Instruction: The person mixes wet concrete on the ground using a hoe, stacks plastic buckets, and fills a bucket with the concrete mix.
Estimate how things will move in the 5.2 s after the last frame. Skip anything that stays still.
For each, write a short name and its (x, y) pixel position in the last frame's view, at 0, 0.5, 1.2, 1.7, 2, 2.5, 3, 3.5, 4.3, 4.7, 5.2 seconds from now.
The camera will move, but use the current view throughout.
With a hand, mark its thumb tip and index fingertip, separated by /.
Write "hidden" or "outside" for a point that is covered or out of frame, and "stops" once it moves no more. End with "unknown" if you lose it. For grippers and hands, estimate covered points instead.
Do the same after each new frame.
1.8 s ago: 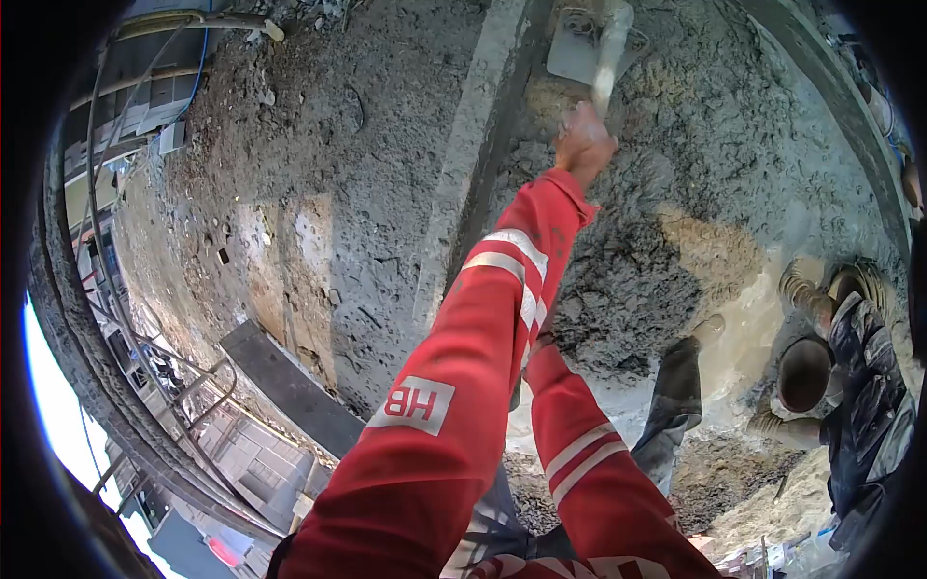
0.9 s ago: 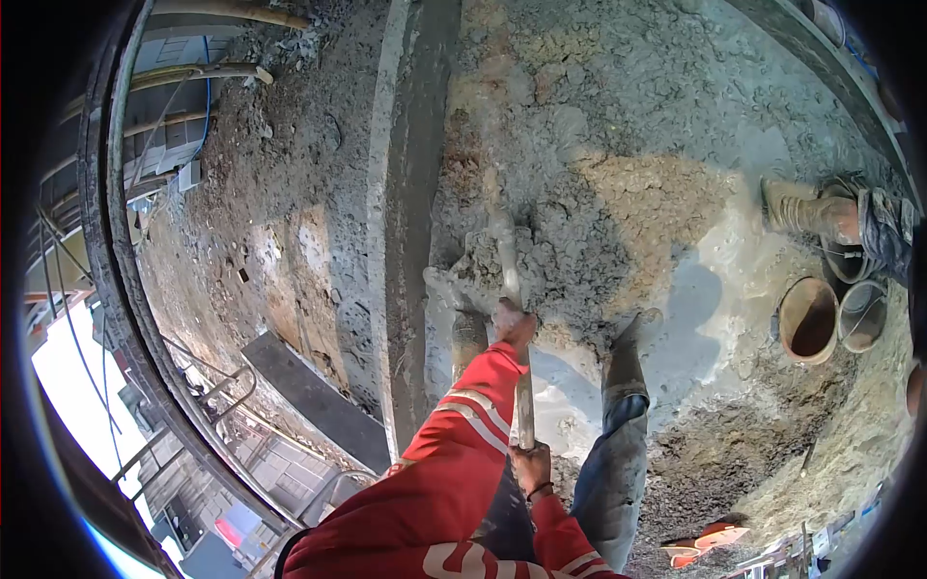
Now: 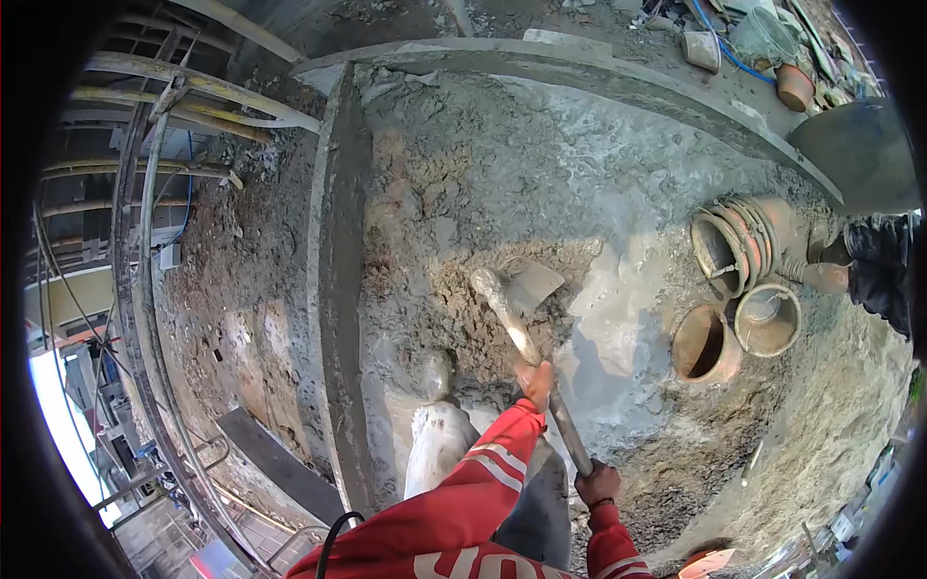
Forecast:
wooden-handled hoe: (521, 340) (429, 195) (549, 89) (578, 181) (439, 88) (544, 88) (596, 184) (555, 112) (547, 116) (641, 127) (681, 218)
left hand: (545, 359)/(542, 357) (457, 201)/(458, 204) (576, 101)/(561, 108) (619, 181)/(598, 186) (457, 88)/(448, 98) (568, 99)/(563, 109) (637, 203)/(615, 205) (585, 118)/(577, 124) (563, 120)/(559, 123) (645, 140)/(647, 143) (711, 231)/(715, 239)
right hand: (582, 472)/(587, 469) (568, 284)/(571, 274) (644, 148)/(653, 152) (706, 254)/(704, 243) (551, 102)/(548, 98) (646, 117)/(648, 119) (692, 277)/(696, 267) (668, 159)/(670, 152) (662, 166)/(658, 157) (720, 192)/(720, 188) (767, 317)/(774, 308)

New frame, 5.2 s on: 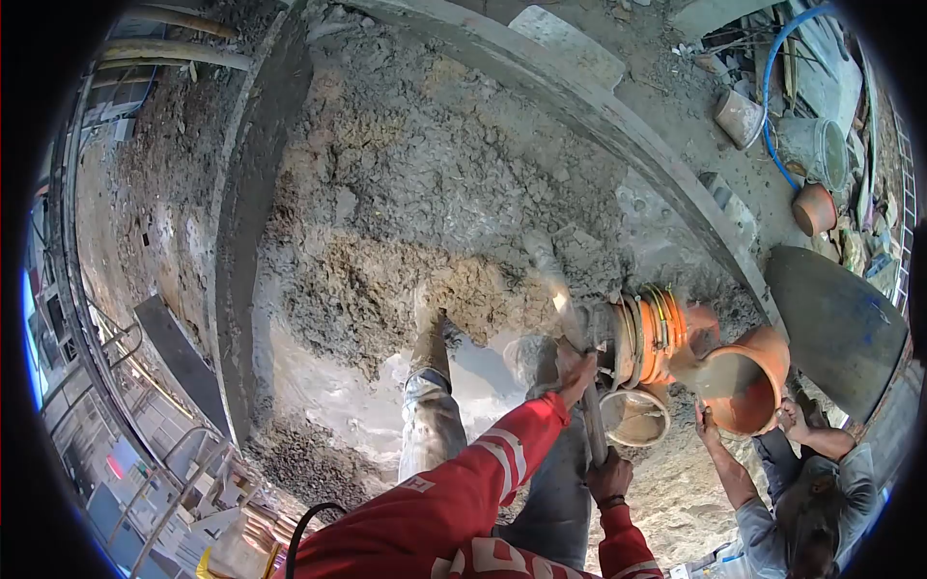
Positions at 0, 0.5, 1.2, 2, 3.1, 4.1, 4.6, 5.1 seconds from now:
wooden-handled hoe: (569, 318) (483, 118) (569, 332) (575, 287) (586, 318) (400, 308) stops
stack of orange buckets: (655, 336) (655, 336) (655, 336) (655, 336) (655, 336) (661, 344) (652, 342) (676, 393)
left hand: (592, 351)/(593, 358) (502, 122)/(497, 122) (577, 358)/(576, 357) (585, 311)/(581, 310) (587, 359)/(571, 336) (395, 308)/(392, 283) (641, 361)/(634, 354) (697, 427)/(699, 415)
right hand: (590, 462)/(604, 457) (549, 207)/(554, 192) (563, 447)/(575, 441) (580, 407)/(593, 396) (541, 435)/(545, 435) (636, 347)/(668, 342) (677, 358)/(686, 356) (664, 436)/(663, 438)

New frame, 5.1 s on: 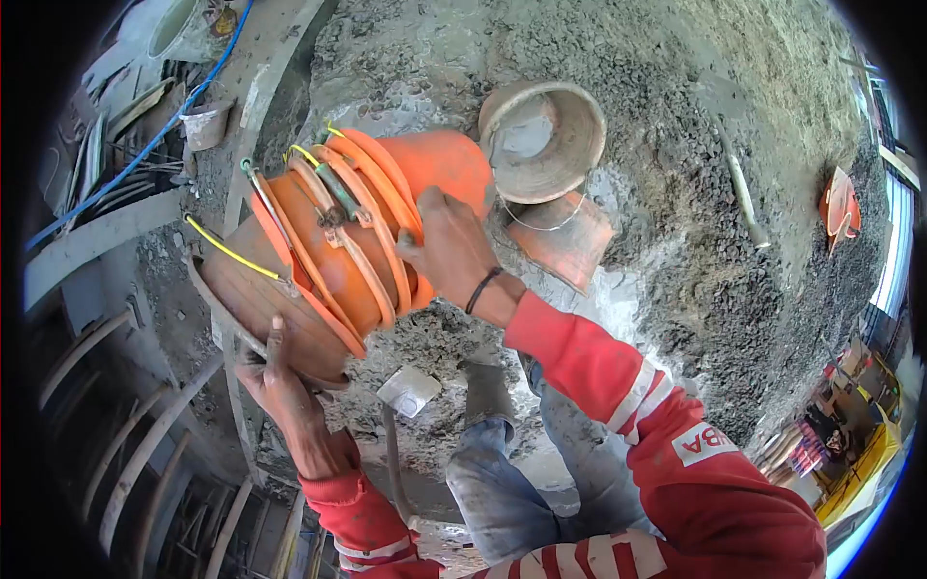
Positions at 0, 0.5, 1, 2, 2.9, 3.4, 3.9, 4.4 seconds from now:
wooden-handled hoe: (391, 441) (391, 441) (391, 441) (350, 405) (386, 269) (338, 232) (300, 216) (324, 347)
stack of orange buckets: (340, 239) (644, 335) (636, 282) (628, 287) stops
left hand: (272, 318)/(268, 309) (696, 413)/(690, 392) (631, 342)/(625, 299) (355, 551)/(343, 534) (314, 389)/(309, 370) (283, 356)/(279, 332) (263, 347)/(264, 338) (259, 447)/(258, 434)
right hand: (411, 230)/(432, 214) (693, 426)/(693, 414) (637, 330)/(630, 329) (315, 446)/(319, 448) (369, 280)/(374, 287) (275, 250)/(284, 251) (270, 238)/(285, 235) (281, 363)/(297, 359)

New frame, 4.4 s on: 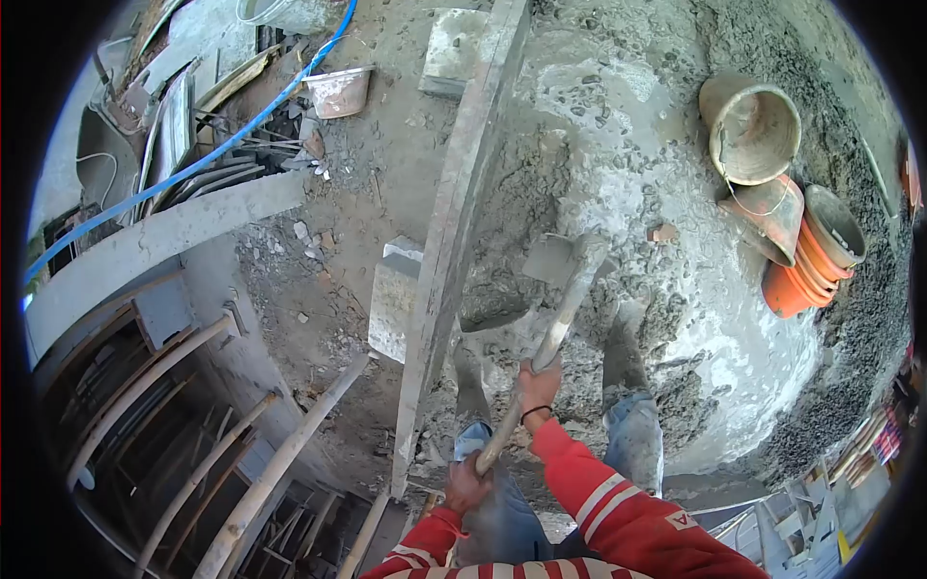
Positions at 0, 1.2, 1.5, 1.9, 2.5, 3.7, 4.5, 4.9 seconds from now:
wooden-handled hoe: (555, 336) (588, 361) (643, 312) (574, 114) (495, 300) (490, 296) (545, 169) (535, 210)
left hand: (492, 471)/(486, 454) (513, 468)/(505, 455) (551, 441)/(546, 422) (582, 254)/(577, 252) (486, 428)/(477, 438) (467, 422)/(463, 426) (536, 306)/(529, 302) (512, 362)/(501, 354)
right hand: (527, 359)/(547, 352) (566, 366)/(566, 370) (607, 327)/(618, 330) (558, 130)/(580, 125) (489, 306)/(507, 301) (482, 299)/(495, 301) (536, 175)/(556, 175) (533, 215)/(536, 222)

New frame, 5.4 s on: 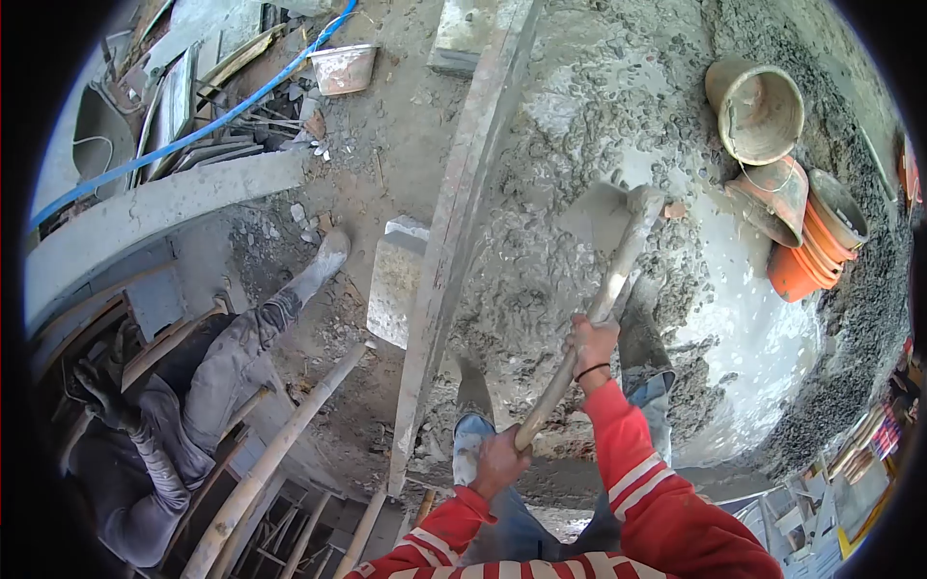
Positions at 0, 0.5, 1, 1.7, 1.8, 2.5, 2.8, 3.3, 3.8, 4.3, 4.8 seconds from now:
wooden-handled hoe: (607, 297) (645, 119) (578, 271) (625, 134) (588, 140) (540, 364) (605, 228) (538, 181) (515, 375) (690, 125) (613, 218)
left hand: (527, 447)/(524, 429) (637, 272)/(624, 264) (529, 412)/(521, 397) (563, 286)/(553, 273) (565, 286)/(558, 282) (477, 481)/(471, 471) (529, 378)/(529, 364) (520, 339)/(514, 340) (458, 494)/(453, 484) (657, 301)/(654, 294) (632, 365)/(628, 376)
right hand: (577, 316)/(585, 313) (624, 131)/(635, 140) (556, 283)/(570, 287) (601, 143)/(601, 154) (576, 144)/(583, 150) (522, 371)/(523, 375) (573, 238)/(587, 236) (527, 192)/(546, 193) (496, 387)/(500, 388) (676, 138)/(691, 132) (596, 238)/(613, 229)

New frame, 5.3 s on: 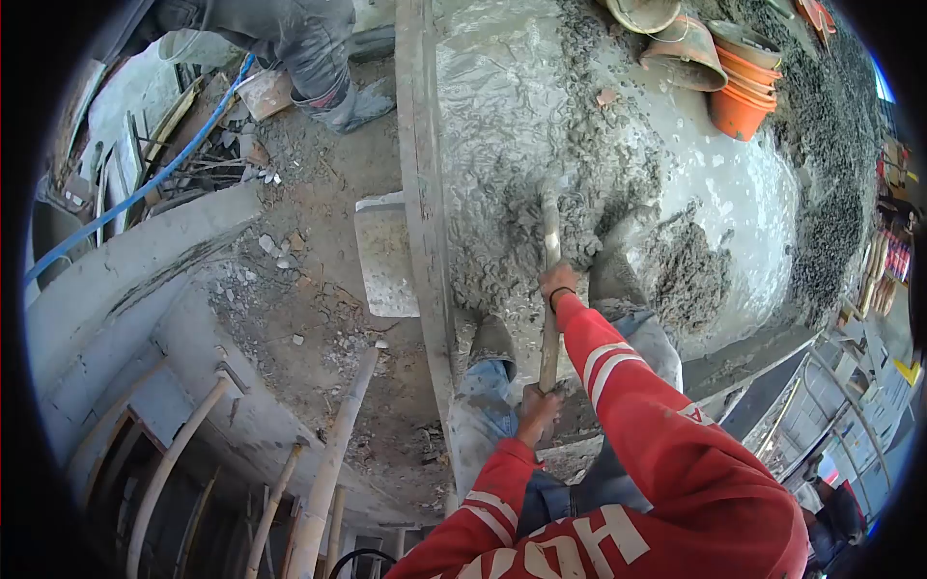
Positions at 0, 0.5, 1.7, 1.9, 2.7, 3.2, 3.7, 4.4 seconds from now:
wooden-handled hoe: (552, 256) (671, 284) (576, 24) (587, 43) (545, 102) (538, 15) (525, 82) (552, 49)
left hand: (559, 389)/(559, 397) (678, 318)/(676, 317) (567, 26)/(568, 29) (568, 59)/(564, 62) (567, 118)/(551, 107) (537, 24)/(530, 27) (521, 108)/(508, 111) (573, 54)/(550, 40)
right hand: (541, 274)/(554, 272) (661, 325)/(673, 306) (615, 138)/(617, 123) (620, 171)/(625, 158) (590, 261)/(596, 242) (558, 128)/(565, 115) (561, 213)/(570, 197) (592, 186)/(597, 174)

